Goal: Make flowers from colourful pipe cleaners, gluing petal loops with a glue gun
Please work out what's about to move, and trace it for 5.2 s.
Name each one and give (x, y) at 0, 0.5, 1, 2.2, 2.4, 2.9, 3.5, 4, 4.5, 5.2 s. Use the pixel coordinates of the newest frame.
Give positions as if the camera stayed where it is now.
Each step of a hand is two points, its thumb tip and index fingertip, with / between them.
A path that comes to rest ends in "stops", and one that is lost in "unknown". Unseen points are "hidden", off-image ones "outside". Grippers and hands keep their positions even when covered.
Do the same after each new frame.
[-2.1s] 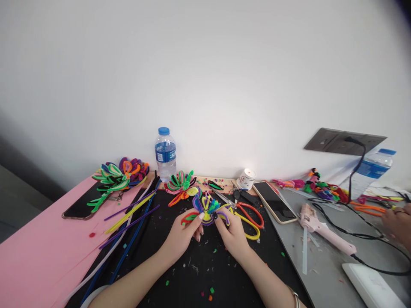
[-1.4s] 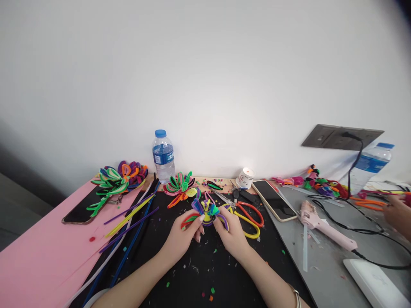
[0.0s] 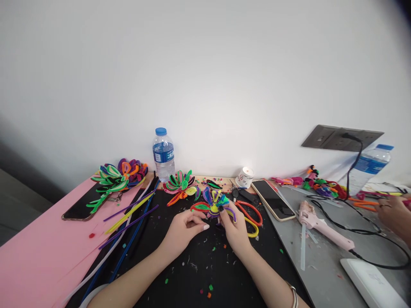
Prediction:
left hand: (208, 225)/(206, 223) (204, 216)/(201, 217) (198, 209)/(193, 217) (198, 209)/(186, 215) (193, 204)/(188, 213) (193, 204)/(189, 210) (197, 210)/(190, 209) (201, 214)/(199, 208) (202, 214)/(196, 216) (201, 213)/(195, 216)

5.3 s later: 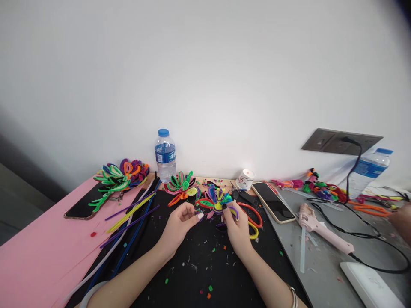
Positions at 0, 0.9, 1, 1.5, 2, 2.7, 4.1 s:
left hand: (202, 214)/(195, 217) (203, 217)/(197, 212) (202, 214)/(199, 209) (204, 220)/(198, 219) (204, 221)/(197, 221) (204, 221)/(196, 223) (202, 219)/(196, 216)

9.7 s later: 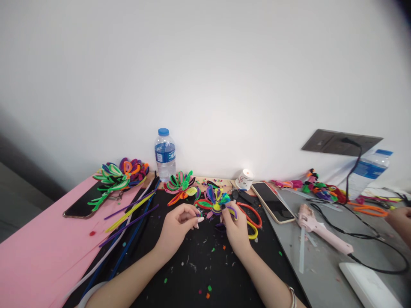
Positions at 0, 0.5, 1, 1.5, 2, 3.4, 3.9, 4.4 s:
multicoloured pipe cleaner flower: (216, 201) (215, 202) (215, 202) (205, 210) (200, 207) (195, 201) stops
left hand: (201, 218)/(195, 220) (201, 217)/(197, 216) (197, 212)/(195, 210) (204, 216)/(206, 210) (199, 212)/(200, 208) (195, 207)/(196, 201) (199, 209)/(198, 201) (199, 209)/(197, 199)
right hand: (224, 208)/(223, 214) (224, 207)/(223, 214) (223, 208)/(223, 214) (214, 216)/(211, 221) (213, 215)/(212, 214) (300, 216)/(298, 203) (315, 229)/(317, 218) unknown

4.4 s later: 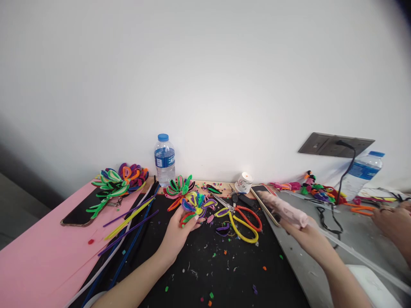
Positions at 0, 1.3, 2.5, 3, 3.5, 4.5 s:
pale pink glue gun: hidden (226, 226) (223, 233) (260, 219) (315, 219) (314, 230)

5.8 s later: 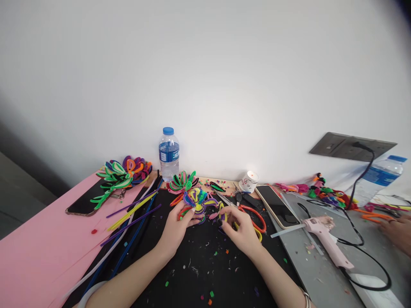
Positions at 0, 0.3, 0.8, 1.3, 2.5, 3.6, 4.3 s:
multicoloured pipe cleaner flower: (197, 202) (196, 202) (201, 206) (203, 208) stops
purple and yellow petal loop: (223, 222) (223, 224) (216, 224) (214, 223) (212, 221) stops
left hand: (196, 207)/(198, 201) (196, 207)/(197, 201) (200, 210)/(201, 200) (203, 214)/(205, 203) stops
right hand: (223, 223)/(219, 218) (221, 227)/(218, 222) (217, 232)/(210, 227) (216, 230)/(209, 225) (215, 227)/(208, 224) (216, 227)/(209, 225) (214, 230)/(207, 227)

